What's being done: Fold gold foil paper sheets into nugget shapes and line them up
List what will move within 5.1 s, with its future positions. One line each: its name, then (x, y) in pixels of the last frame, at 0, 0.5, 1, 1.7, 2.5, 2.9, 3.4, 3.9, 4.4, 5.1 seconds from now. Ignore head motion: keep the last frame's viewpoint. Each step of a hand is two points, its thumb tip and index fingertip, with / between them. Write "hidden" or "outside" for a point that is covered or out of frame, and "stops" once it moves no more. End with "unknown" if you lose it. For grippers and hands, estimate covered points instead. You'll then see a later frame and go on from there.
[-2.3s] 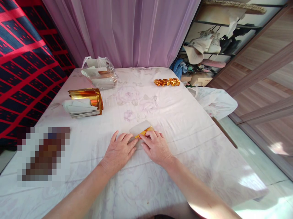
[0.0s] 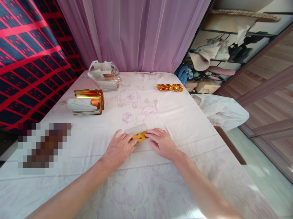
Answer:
gold foil paper sheet with grey backing: (139, 134) (140, 134) (140, 133) (135, 141) (134, 139) stops
left hand: (135, 145)/(136, 141) (137, 143)/(133, 140) (133, 137)/(134, 138) (128, 148)/(133, 142) (135, 157)/(136, 147) stops
right hand: (151, 141)/(144, 137) (147, 137)/(143, 135) (147, 136)/(143, 134) (139, 147)/(138, 147) (143, 145)/(141, 144) (143, 143)/(142, 145) stops

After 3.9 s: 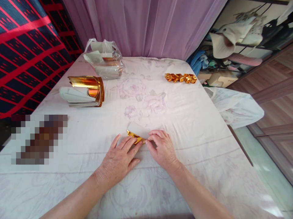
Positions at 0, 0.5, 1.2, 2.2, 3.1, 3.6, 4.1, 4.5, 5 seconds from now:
left hand: (139, 157)/(142, 143) (140, 157)/(142, 142) (140, 158)/(141, 142) (140, 156)/(142, 141) (139, 156)/(143, 143) (134, 157)/(138, 146) (133, 155)/(138, 146) (134, 154)/(137, 146) (130, 149)/(137, 143)
right hand: (148, 140)/(148, 142) (148, 139)/(148, 142) (147, 139)/(148, 142) (145, 141)/(146, 140) (150, 139)/(147, 139) (149, 139)/(146, 139) (142, 141)/(143, 140) (149, 138)/(143, 139) (146, 143)/(141, 139)

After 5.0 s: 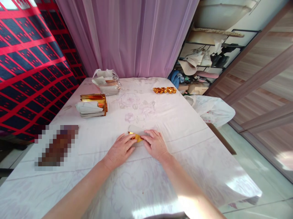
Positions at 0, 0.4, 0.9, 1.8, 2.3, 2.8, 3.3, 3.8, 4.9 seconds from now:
left hand: (133, 146)/(137, 141) (128, 138)/(132, 134) (132, 140)/(134, 138) (132, 140)/(133, 137) (132, 138)/(133, 138) (131, 137)/(132, 139) (131, 135)/(130, 138) (131, 136)/(129, 139) (130, 135)/(127, 139)
right hand: (145, 140)/(140, 138) (144, 140)/(140, 138) (146, 138)/(142, 135) (144, 138)/(141, 136) (144, 137)/(141, 137) (144, 136)/(141, 137) stops

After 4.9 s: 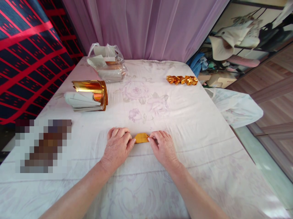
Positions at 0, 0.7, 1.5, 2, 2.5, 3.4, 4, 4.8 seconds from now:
left hand: (133, 138)/(130, 142) (132, 138)/(135, 138) (136, 140)/(137, 141) (134, 140)/(137, 139) (137, 141)/(137, 140) (135, 140)/(136, 135) (134, 141)/(136, 139) (129, 139)/(137, 140)
right hand: (150, 138)/(150, 140) (152, 138)/(148, 139) (141, 139)/(148, 139) (151, 138)/(149, 140) (150, 139)/(148, 139) (150, 139)/(148, 136) (150, 141)/(149, 138) (158, 139)/(154, 138)

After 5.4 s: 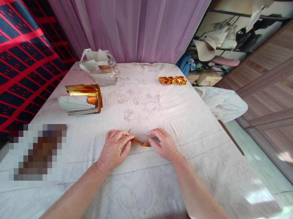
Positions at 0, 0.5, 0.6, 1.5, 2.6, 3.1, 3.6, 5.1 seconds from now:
gold foil paper sheet with grey backing: (141, 140) (140, 140) (140, 140) (135, 138) stops
left hand: (129, 141)/(135, 138) (136, 146)/(139, 147) (135, 145)/(138, 146) (123, 136)/(130, 136) (131, 152)/(136, 150) (130, 155)/(136, 151) stops
right hand: (151, 139)/(148, 136) (152, 138)/(147, 137) (154, 138)/(147, 137) (148, 142)/(139, 140) (141, 146)/(142, 150) (142, 142)/(140, 144) (138, 140)/(138, 141) (137, 139)/(138, 141)

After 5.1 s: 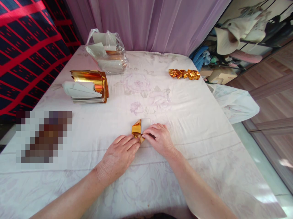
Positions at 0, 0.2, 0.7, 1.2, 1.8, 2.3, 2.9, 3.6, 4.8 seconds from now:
left hand: (135, 148)/(142, 144) (135, 148)/(143, 142) (137, 149)/(142, 144) (137, 148)/(142, 143) (137, 148)/(143, 144) (136, 148)/(142, 144) (135, 149)/(141, 143) (130, 140)/(134, 132) (132, 146)/(143, 137)
right hand: (143, 133)/(143, 135) (143, 133)/(143, 136) (143, 133)/(144, 135) (142, 135)/(144, 135) (149, 130)/(149, 131) (144, 136)/(146, 132) (157, 125)/(154, 123) (156, 131)/(149, 128) (147, 134)/(146, 134)

